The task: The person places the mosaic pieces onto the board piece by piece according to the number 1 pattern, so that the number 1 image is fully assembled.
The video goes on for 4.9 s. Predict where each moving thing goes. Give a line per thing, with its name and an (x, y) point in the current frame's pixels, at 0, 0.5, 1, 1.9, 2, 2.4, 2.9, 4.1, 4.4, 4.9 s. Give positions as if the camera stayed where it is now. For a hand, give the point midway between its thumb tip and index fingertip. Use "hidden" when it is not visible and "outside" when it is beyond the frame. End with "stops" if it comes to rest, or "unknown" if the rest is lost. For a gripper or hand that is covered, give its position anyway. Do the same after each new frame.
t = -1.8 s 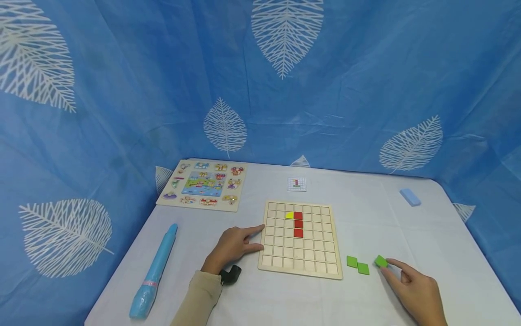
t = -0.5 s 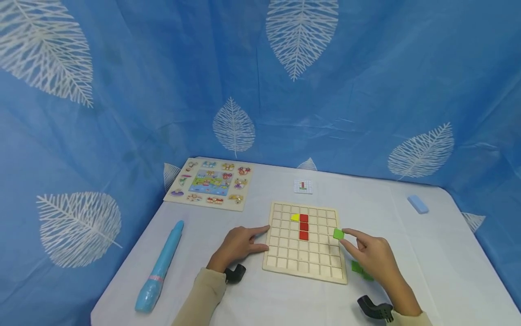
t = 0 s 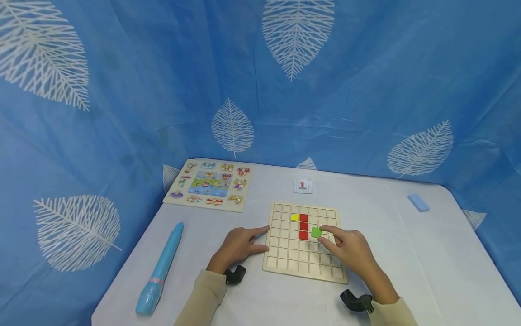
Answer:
green square mosaic tile: (316, 233) (301, 237) (294, 242) stops
right hand: (321, 235) (305, 240) (298, 244) (297, 246) (298, 245) (308, 241) (337, 243) (378, 275) stops

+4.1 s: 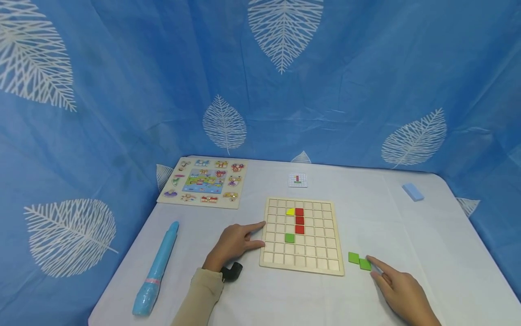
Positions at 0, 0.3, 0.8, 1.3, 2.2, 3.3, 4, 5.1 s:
green square mosaic tile: (365, 264) (365, 265) (364, 263) (364, 262) (360, 257) (316, 240) (301, 240) (299, 238)
right hand: (373, 267) (372, 267) (372, 265) (372, 264) (367, 259) (322, 242) (307, 240) (304, 240)

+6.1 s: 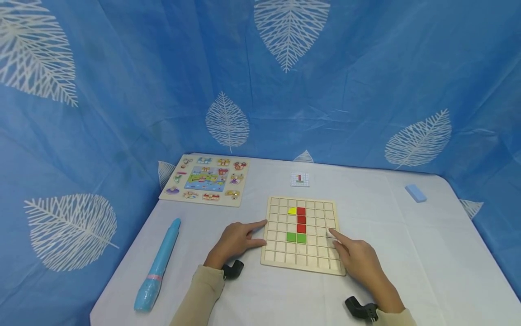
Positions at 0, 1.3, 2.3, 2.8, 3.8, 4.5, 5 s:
green square mosaic tile: (356, 258) (356, 258) (355, 257) (355, 256) (346, 246) (323, 241) (312, 239)
right hand: (334, 238) (364, 259) (364, 259) (363, 258) (354, 248) (331, 242) (319, 241)

